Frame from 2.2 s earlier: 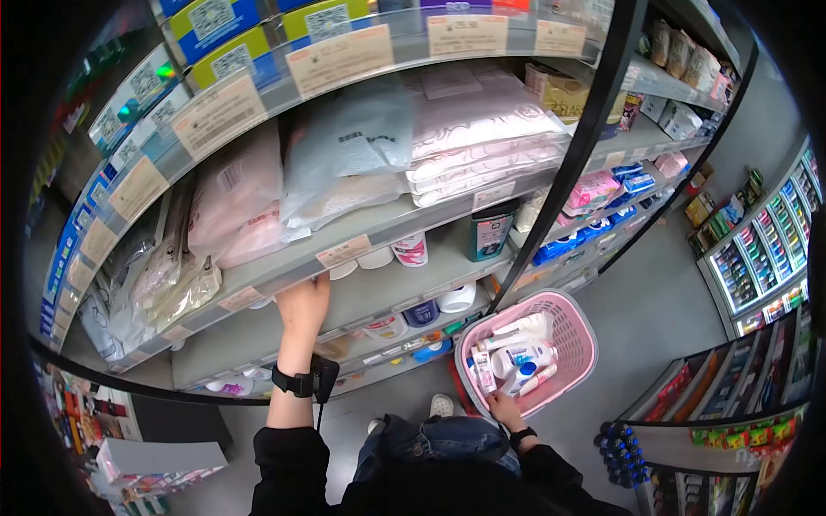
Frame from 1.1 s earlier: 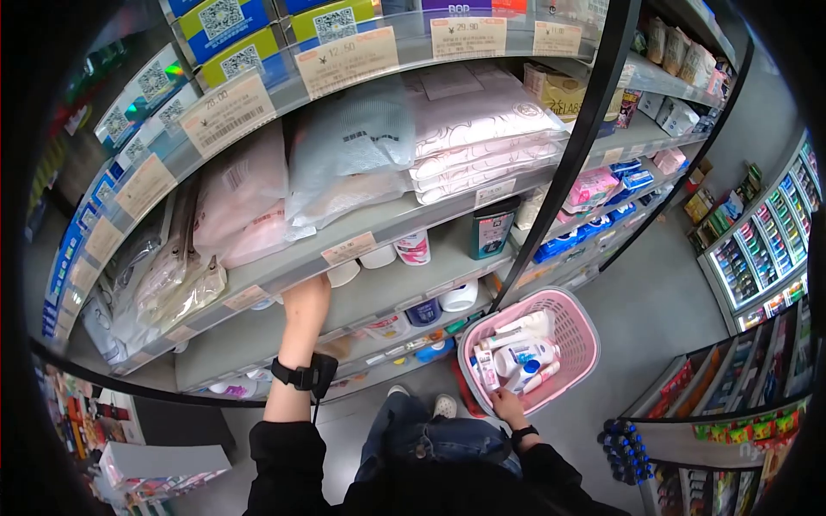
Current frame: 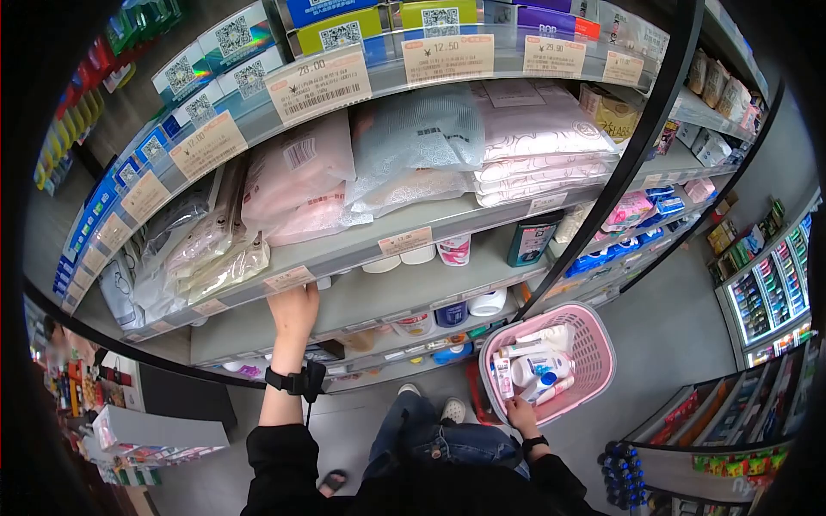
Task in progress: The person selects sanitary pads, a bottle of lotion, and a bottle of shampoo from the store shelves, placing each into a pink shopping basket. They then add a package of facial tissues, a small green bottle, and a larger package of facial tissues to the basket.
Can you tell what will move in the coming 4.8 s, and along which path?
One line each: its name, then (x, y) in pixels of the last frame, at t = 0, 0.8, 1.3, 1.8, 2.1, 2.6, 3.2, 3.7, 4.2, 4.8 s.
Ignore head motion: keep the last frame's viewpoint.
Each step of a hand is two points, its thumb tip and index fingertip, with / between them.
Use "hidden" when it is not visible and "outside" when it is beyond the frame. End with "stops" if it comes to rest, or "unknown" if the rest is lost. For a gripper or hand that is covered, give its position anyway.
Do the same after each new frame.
clear bottle with yellow cap: hidden (331, 331) (480, 360) (534, 391) (531, 393) hidden hidden hidden hidden hidden
white bottle with blue cap: hidden hidden hidden hidden hidden hidden hidden (275, 307) (403, 393) (479, 386)
left hand: (309, 275)/(298, 261) (339, 341)/(307, 332) (432, 378)/(424, 347) (345, 353)/(343, 343) (338, 349)/(337, 340) (298, 318)/(284, 299) (286, 276)/(277, 273) (290, 300)/(249, 291) (428, 411)/(403, 365) (456, 406)/(463, 362)
right hand: (507, 399)/(510, 402) (506, 378)/(511, 363) (475, 376)/(489, 349) (555, 372)/(553, 372) (560, 364)/(556, 364) (521, 398)/(522, 397) (515, 406)/(517, 405) (515, 406)/(517, 406) (481, 391)/(483, 363) (482, 397)/(498, 374)

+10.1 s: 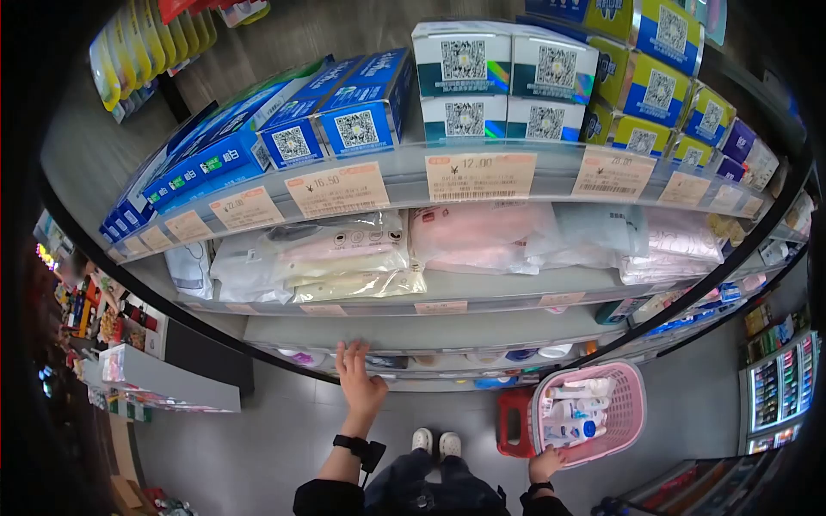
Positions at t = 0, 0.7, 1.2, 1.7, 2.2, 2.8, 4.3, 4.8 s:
clear bottle with dark blue cap: hidden hidden (342, 359) (331, 386) (412, 437) (538, 432) hidden hidden
blue-gray soft package: (599, 230) (599, 230) (599, 230) (599, 230) (599, 230) (599, 230) hidden (609, 468)
left hand: (370, 378)/(368, 347) (358, 387)/(354, 365) (346, 363)/(334, 341) (344, 391)/(334, 373) (419, 452)/(423, 425) (381, 415)/(383, 396) unknown
right hand: (538, 456)/(547, 450) (534, 456)/(547, 448) (530, 459)/(546, 449) (530, 445)/(546, 434) (412, 451)/(419, 423) (541, 431)/(558, 432) unknown

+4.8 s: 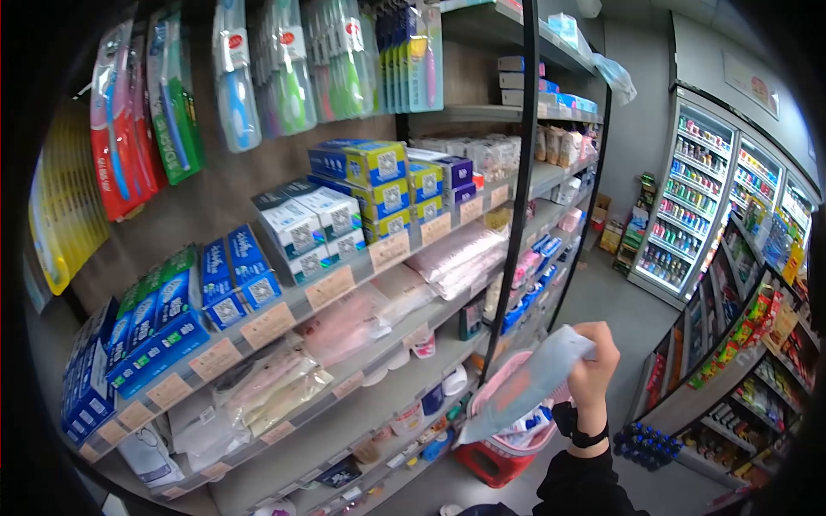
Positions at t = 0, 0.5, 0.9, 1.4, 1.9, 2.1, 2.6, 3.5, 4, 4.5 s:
blue-gray soft package: (523, 384) (515, 393) (506, 406) (506, 406) (506, 406) (506, 406) (506, 406) hidden hidden hidden
pale pink patterned tissue package: (456, 252) (456, 252) (456, 252) (456, 252) (454, 254) (450, 278) (463, 304) (526, 391) hidden hidden
left hand: outside/(326, 514) (336, 514)/(330, 504) outside/(320, 514) outside outside outside outside outside/(333, 510) (269, 503)/(238, 486) (245, 472)/(216, 454)
right hand: (573, 346)/(573, 342) (543, 373)/(544, 369) (491, 327)/(491, 314) (459, 287)/(450, 259) (459, 281)/(456, 274) (465, 316)/(459, 303) (514, 325)/(513, 311) (549, 381)/(555, 367) (454, 341)/(454, 320) (371, 317)/(361, 303)

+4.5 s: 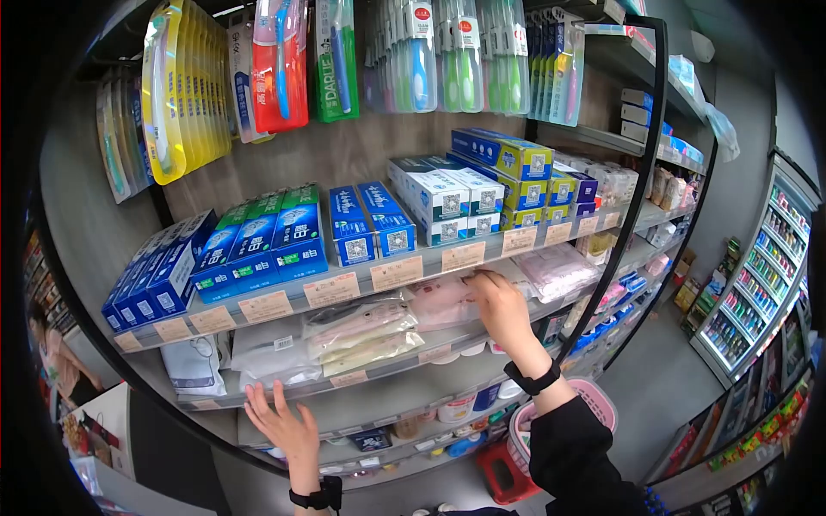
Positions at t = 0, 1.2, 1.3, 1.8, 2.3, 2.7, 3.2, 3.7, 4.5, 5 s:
pink garment in frosted bag: (445, 293) (547, 413) (545, 409) (530, 397) stops
dark gray garment in clear pouch: (357, 311) (357, 311) (357, 311) (357, 311) (352, 315) (391, 341) (556, 402) (561, 413) stops
right hand: (477, 297)/(474, 281) (589, 402)/(593, 400) (585, 399)/(589, 396) (532, 358)/(535, 350) (406, 325)/(387, 308) (489, 337)/(484, 332) (615, 395)/(615, 390) (602, 418)/(603, 417) (570, 430)/(587, 415) (526, 424)/(529, 417)

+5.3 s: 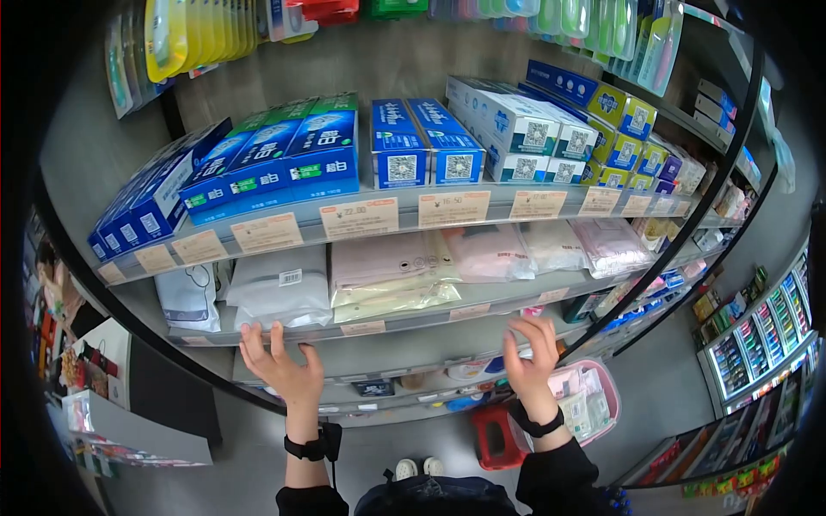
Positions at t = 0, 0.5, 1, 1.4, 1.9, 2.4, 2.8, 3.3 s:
light pink garment in clear pouch: (388, 261) (441, 308) (572, 405) (604, 394) (587, 395) stops
left hand: (295, 345)/(275, 323) (291, 347)/(274, 324) (295, 338)/(275, 320) (293, 337)/(273, 319) (296, 346)/(276, 321) (354, 410)/(348, 398) (368, 390)/(359, 373) (371, 410)/(362, 390)
right hand: (509, 335)/(513, 325) (522, 313)/(534, 305) (618, 404)/(616, 401) (606, 412)/(610, 403) (539, 427)/(540, 420) (521, 428)/(522, 422) (524, 435)/(525, 429) (488, 437)/(489, 423)

